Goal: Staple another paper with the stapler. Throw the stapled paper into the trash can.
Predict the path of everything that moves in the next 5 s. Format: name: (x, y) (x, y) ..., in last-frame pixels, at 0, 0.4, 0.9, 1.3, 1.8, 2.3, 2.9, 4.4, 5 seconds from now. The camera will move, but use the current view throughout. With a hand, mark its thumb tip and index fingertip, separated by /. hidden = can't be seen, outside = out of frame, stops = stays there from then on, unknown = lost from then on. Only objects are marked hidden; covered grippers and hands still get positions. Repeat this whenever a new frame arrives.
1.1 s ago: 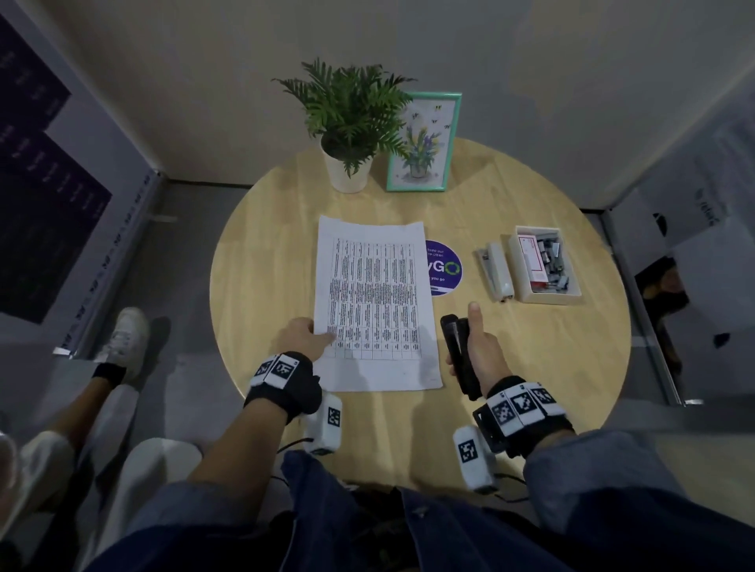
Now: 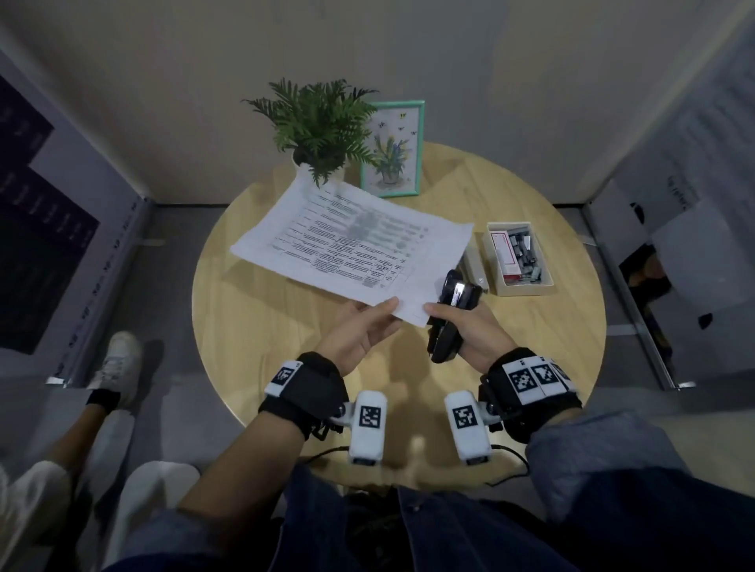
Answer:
white printed paper sheets: (354, 242) (368, 284) (377, 283) (395, 285) (393, 290) (383, 294) (336, 265) (468, 305) (472, 298)
black stapler: (451, 316) (459, 316) (492, 341) (481, 328) (474, 323) (466, 322) (441, 256) hidden hidden
left hand: (391, 302)/(393, 291) (408, 298)/(406, 284) (420, 306)/(409, 285) (442, 319)/(436, 297) (454, 321)/(451, 294) (439, 300)/(440, 298) (369, 255)/(381, 256) (480, 147)/(470, 182) (518, 101)/(463, 166)
right hand: (423, 307)/(429, 300) (429, 314)/(433, 304) (498, 280)/(467, 334) (482, 270)/(456, 322) (488, 275)/(466, 320) (476, 270)/(452, 317) (436, 260)/(452, 259) (522, 166)/(523, 195) (548, 140)/(541, 177)

